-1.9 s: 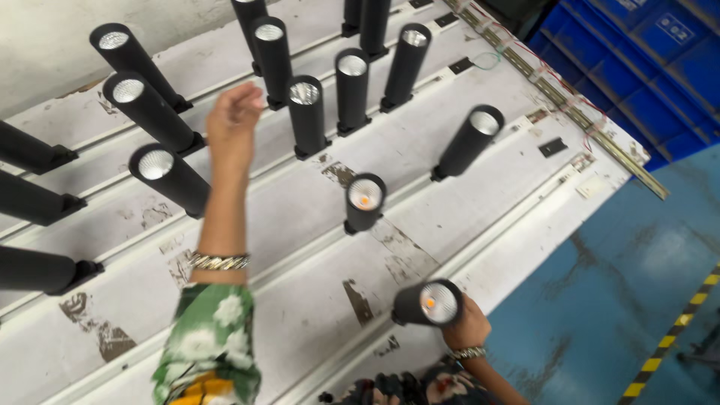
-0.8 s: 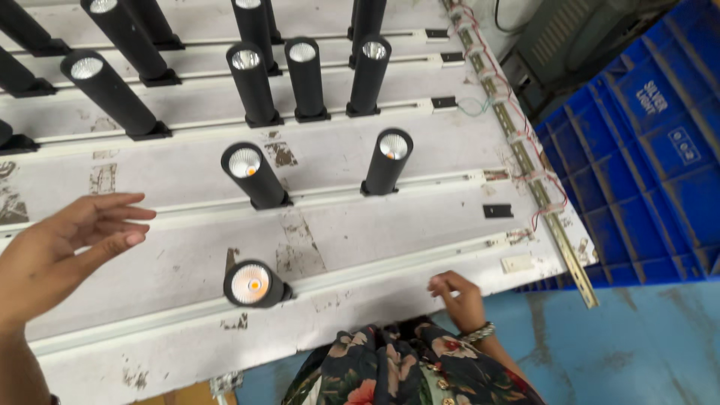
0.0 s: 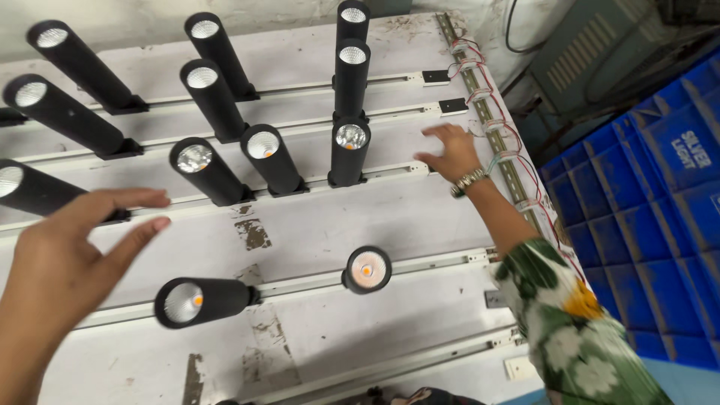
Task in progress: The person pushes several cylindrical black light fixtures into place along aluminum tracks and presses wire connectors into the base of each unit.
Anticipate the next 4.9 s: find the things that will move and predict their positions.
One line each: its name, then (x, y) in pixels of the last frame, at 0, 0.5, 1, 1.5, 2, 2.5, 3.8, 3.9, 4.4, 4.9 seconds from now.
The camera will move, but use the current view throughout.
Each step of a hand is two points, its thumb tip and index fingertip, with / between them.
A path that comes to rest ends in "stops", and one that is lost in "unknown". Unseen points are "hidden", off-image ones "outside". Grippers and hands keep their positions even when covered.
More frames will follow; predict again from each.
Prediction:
left hand: (167, 234)/(162, 203) (318, 135)/(296, 76) (362, 90)/(341, 47) stops
right hand: (418, 159)/(426, 136) (390, 135)/(389, 107) (394, 135)/(390, 118) (393, 132)/(391, 116) (392, 134)/(389, 118) (391, 133)/(389, 115) (397, 141)/(392, 117) (403, 137)/(399, 117) (398, 132)/(398, 117) (362, 115)/(369, 115)

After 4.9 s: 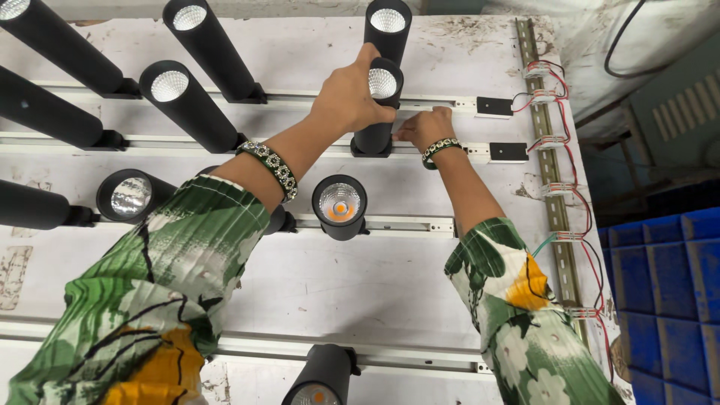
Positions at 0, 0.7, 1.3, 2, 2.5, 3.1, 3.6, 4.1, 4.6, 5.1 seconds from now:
black cylindrical track light: (377, 108) (392, 105) (402, 108) (399, 110) (378, 107) (383, 109) (403, 108) (377, 109) stops
left hand: (388, 116)/(375, 63) (405, 115)/(394, 59) (415, 125)/(404, 68) (411, 129)/(401, 68) (389, 124)/(374, 70) (393, 126)/(381, 71) (414, 125)/(407, 67) (388, 121)/(372, 69) (391, 124)/(374, 71) (394, 125)/(378, 69)
right hand: (394, 136)/(403, 136) (453, 166)/(453, 145) (453, 164)/(453, 141) (418, 146)/(414, 138) (399, 135)/(407, 129) (430, 149)/(432, 132) (457, 161)/(458, 141) (392, 161)/(402, 139) (383, 159)/(399, 134) (433, 166)/(435, 136)

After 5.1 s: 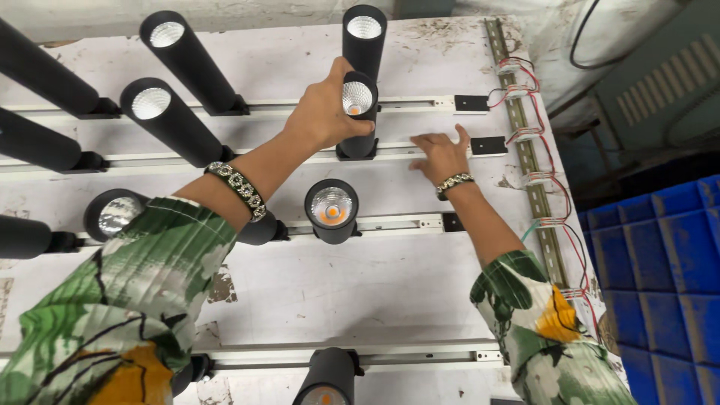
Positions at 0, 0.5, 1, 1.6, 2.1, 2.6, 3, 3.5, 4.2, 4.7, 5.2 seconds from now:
black cylindrical track light: (358, 115) (370, 113) (408, 113) (399, 105) (392, 105) (397, 111) (398, 114) (399, 107) (402, 117) (418, 114) (410, 112)
left hand: (371, 129)/(351, 76) (384, 128)/(370, 66) (421, 125)/(399, 70) (409, 116)/(389, 62) (402, 118)/(381, 63) (406, 129)/(389, 73) (409, 130)/(391, 74) (409, 118)/(389, 60) (412, 135)/(396, 79) (424, 142)/(412, 79) (421, 127)/(409, 52)
right hand: (413, 167)/(413, 137) (421, 163)/(417, 142) (438, 163)/(437, 139) (442, 158)/(439, 139) (443, 157)/(440, 139) (444, 161)/(441, 140) (442, 161)/(439, 140) (405, 164)/(412, 133) (400, 161)/(409, 138) (404, 164)/(411, 139) (415, 168)/(422, 134)

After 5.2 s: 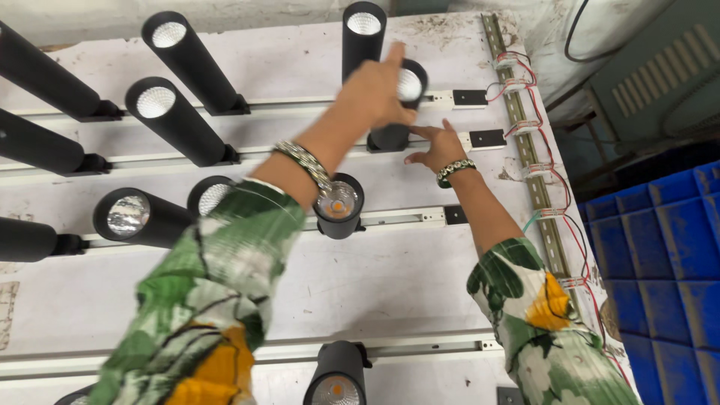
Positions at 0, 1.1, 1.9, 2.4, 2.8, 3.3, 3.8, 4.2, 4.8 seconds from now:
black cylindrical track light: (399, 105) (394, 97) (385, 100) (391, 103) (396, 104) (344, 111) (298, 113) (220, 129) (182, 125)
left hand: (410, 119)/(396, 45) (396, 113)/(378, 56) (393, 117)/(374, 61) (402, 120)/(385, 64) (407, 123)/(393, 63) (346, 116)/(317, 61) (303, 124)/(283, 63) (280, 128)/(263, 74) (279, 124)/(259, 57)
right hand: (407, 161)/(412, 128) (387, 156)/(401, 132) (387, 154)/(400, 133) (391, 155)/(404, 133) (399, 155)/(411, 129) (417, 158)/(413, 134) (412, 159)/(412, 134) (405, 163)/(415, 137) (299, 162)/(311, 144)

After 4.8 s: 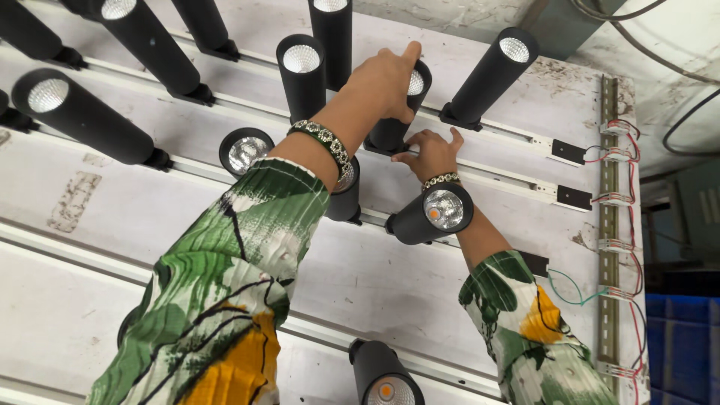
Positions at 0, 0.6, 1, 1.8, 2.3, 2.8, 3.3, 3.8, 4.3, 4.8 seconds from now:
black cylindrical track light: (402, 106) (418, 104) (435, 109) stops
black cylindrical track light: (492, 78) (492, 78) (492, 78) (508, 84) (503, 83) (506, 81) (473, 73) (474, 78) (481, 80) (488, 84)
left hand: (404, 121)/(410, 55) (402, 121)/(404, 53) (437, 116)/(455, 23) (511, 92)/(551, 32) (498, 89)/(537, 31) (505, 94)/(544, 25) (466, 82)/(495, 19) (471, 85)/(504, 27) (479, 85)/(512, 29) (493, 80)/(521, 32)
right hand: (392, 160)/(408, 147) (396, 157)/(411, 151) (483, 143)/(496, 133) (490, 147)/(496, 115) (501, 139)/(497, 116) (488, 139)/(497, 116) (495, 141)/(498, 117) stops

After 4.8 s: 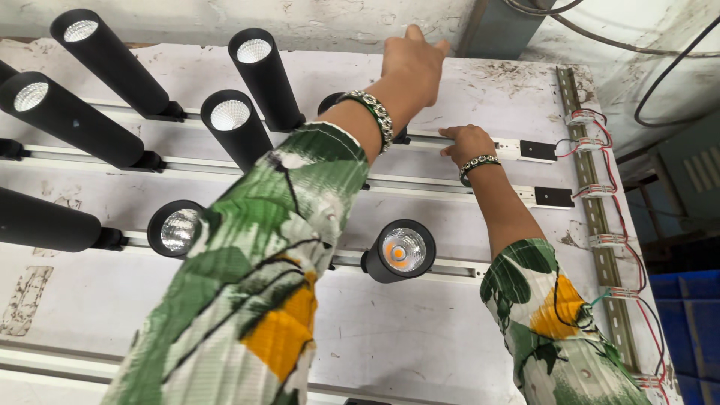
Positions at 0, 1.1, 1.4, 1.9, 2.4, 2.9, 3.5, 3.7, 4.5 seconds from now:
black cylindrical track light: (405, 104) (340, 77) stops
black cylindrical track light: (266, 79) (266, 79) (281, 79) (283, 81) (247, 69) (197, 68) stops
left hand: (420, 98)/(435, 52) (301, 44)/outside (294, 81)/(295, 28) (293, 85)/(301, 33) (265, 84)/(262, 38) (204, 72)/(198, 23) (209, 62)/(193, 16) (209, 65)/(194, 16) (223, 65)/(196, 2)
right hand: (445, 154)/(443, 130) (445, 152)/(444, 128) (447, 154)/(448, 132) (450, 155)/(450, 133) (454, 155)/(454, 133) (454, 157)/(454, 135) stops

